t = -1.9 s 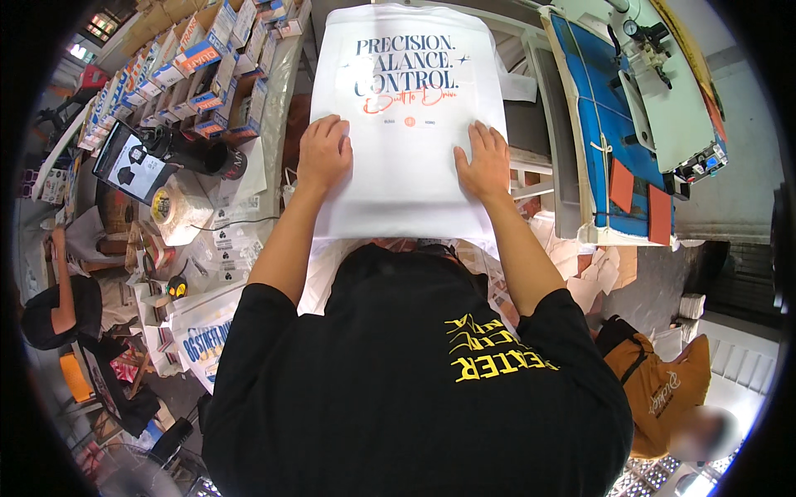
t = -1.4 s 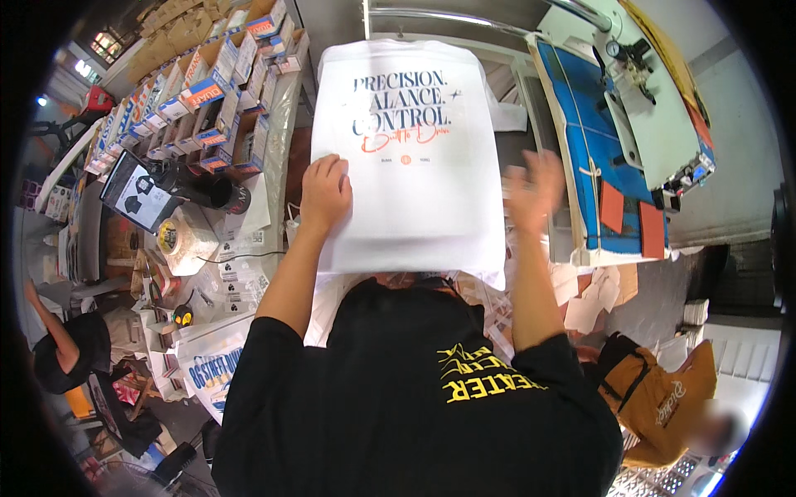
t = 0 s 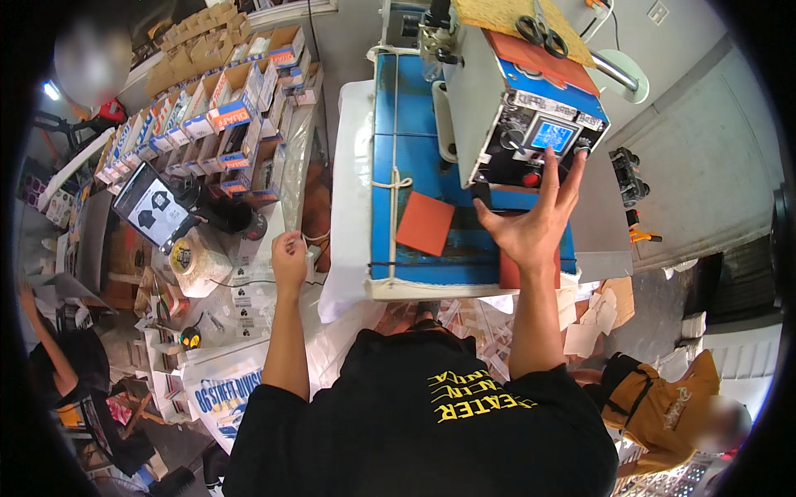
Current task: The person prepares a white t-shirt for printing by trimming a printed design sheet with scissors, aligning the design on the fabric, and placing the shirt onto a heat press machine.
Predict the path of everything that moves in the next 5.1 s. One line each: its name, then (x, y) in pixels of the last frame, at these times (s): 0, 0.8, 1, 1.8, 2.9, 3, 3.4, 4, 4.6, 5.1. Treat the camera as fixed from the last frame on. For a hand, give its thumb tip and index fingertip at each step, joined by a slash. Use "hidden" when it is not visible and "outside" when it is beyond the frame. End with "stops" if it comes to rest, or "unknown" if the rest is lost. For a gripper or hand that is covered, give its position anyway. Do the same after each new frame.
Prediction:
blue swing-away heat press head: (473, 162) (443, 203) (441, 229) stops
left hand: (299, 242)/(297, 235) (353, 380)/(348, 375) (400, 404)/(396, 400) outside outside outside outside outside outside (402, 402)/(395, 396)
right hand: (488, 201)/(551, 146) (447, 183)/(481, 141) (445, 300)/(438, 262) (403, 362)/(395, 359) (395, 422)/(389, 414) (393, 438)/(388, 430) (399, 467)/(393, 462) (403, 469)/(397, 463) (389, 411)/(381, 404) (476, 242)/(477, 225)

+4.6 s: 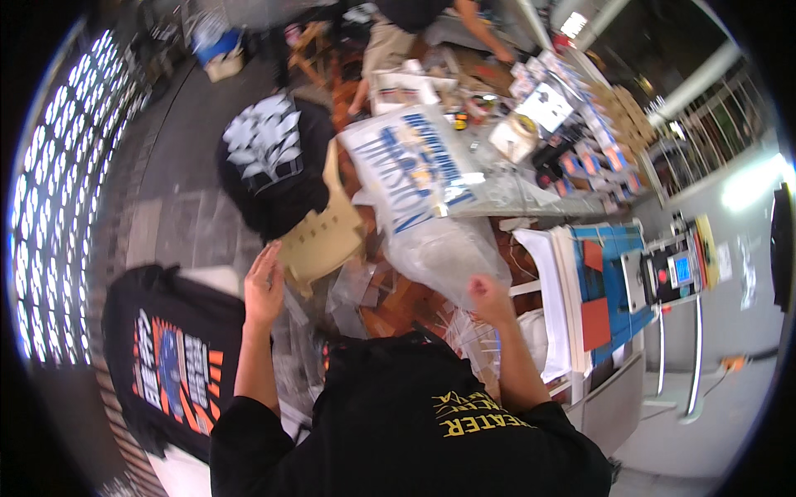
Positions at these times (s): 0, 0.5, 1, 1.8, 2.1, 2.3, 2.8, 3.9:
white printed t-shirt: (547, 298) (547, 298) (547, 298) (547, 298) (547, 298) (547, 298) (547, 298) (576, 258)
blue swing-away heat press head: (628, 283) (631, 284) (640, 263) (644, 258) (644, 265) (646, 264) (652, 264) (656, 299)
left hand: (277, 264)/(280, 260) (463, 302)/(461, 297) (512, 263)/(499, 262) (439, 277)/(435, 279) (420, 257)/(417, 257) (428, 256)/(425, 257) (417, 278)/(414, 276) (491, 232)/(492, 248)
right hand: (471, 286)/(473, 278) (643, 293)/(652, 287) (639, 268)/(642, 282) (636, 272)/(639, 285) (632, 272)/(635, 284) (632, 272)/(635, 284) (634, 271)/(635, 283) (639, 327)/(639, 339)

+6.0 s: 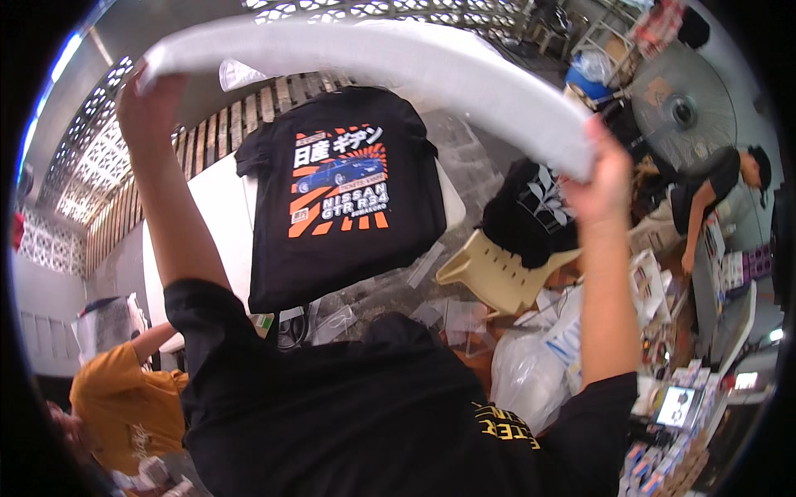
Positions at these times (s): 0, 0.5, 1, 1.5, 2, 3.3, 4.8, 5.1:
white printed t-shirt: (373, 52) (362, 184) (362, 184) (362, 184) (362, 184) (362, 184) hidden hidden
stack of blue car design transfer sheets: hidden hidden (616, 342) (605, 329) (597, 308) (621, 336) (663, 399) (663, 399)
folded white sheet: hidden hidden hidden (620, 358) (613, 354) (666, 466) outside outside
left hand: (166, 70)/(162, 63) (257, 290)/(250, 291) (555, 355)/(560, 348) (584, 300)/(585, 291) (570, 280)/(575, 275) (587, 323)/(579, 323) (696, 390)/(698, 383) (693, 386)/(692, 387)
right hand: (593, 120)/(572, 114) (463, 322)/(462, 321) (507, 415)/(501, 414) (565, 407)/(562, 407) (601, 372)/(603, 375) outside outside outside

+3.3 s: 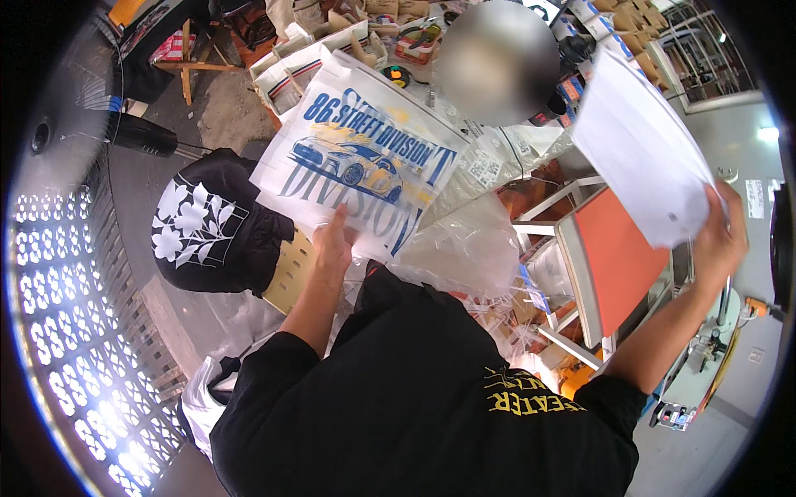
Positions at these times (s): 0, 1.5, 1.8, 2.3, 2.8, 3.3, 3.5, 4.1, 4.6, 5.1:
stack of blue car design transfer sheets: (361, 155) (482, 109) stops
folded white sheet: (644, 149) (616, 283) stops
left hand: (340, 205)/(342, 206) outside outside outside outside unknown
right hand: (715, 193)/(718, 182) (606, 287)/(620, 286) (608, 287)/(621, 285) (611, 288)/(621, 286) stops

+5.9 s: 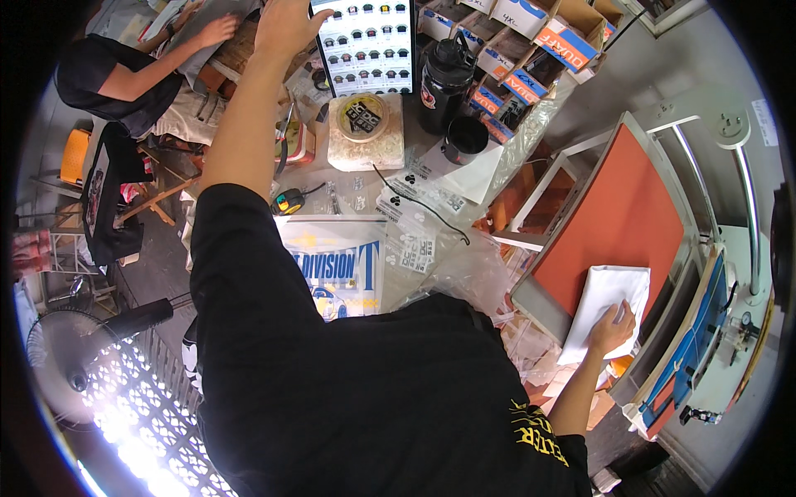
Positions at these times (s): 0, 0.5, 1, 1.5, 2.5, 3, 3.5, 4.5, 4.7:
left hand: (325, 10)/outside (324, 8)/outside (324, 8)/outside (327, 12)/outside (335, 47)/(326, 49) (335, 40)/(327, 49) (337, 61)/(333, 57) (333, 49)/(332, 57) (334, 52)/(331, 60)

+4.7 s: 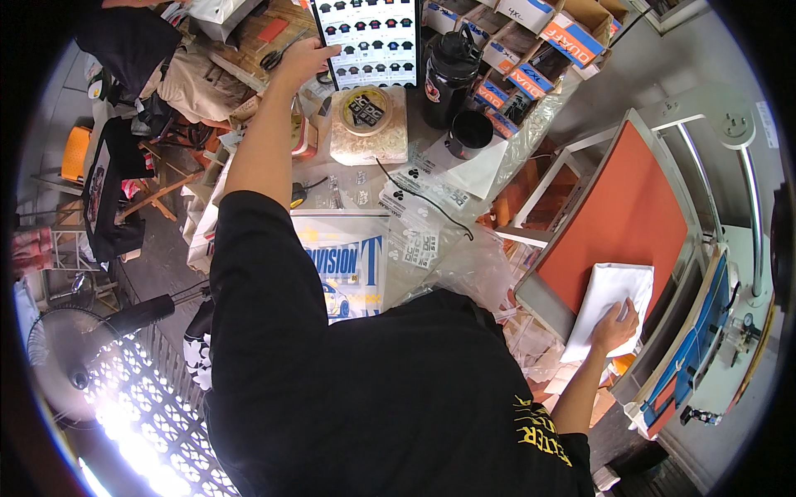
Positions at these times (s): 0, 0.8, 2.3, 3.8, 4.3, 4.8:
left hand: (338, 45)/(334, 54) (334, 47)/(335, 50) (236, 101)/(238, 88) (335, 51)/(327, 49) stops

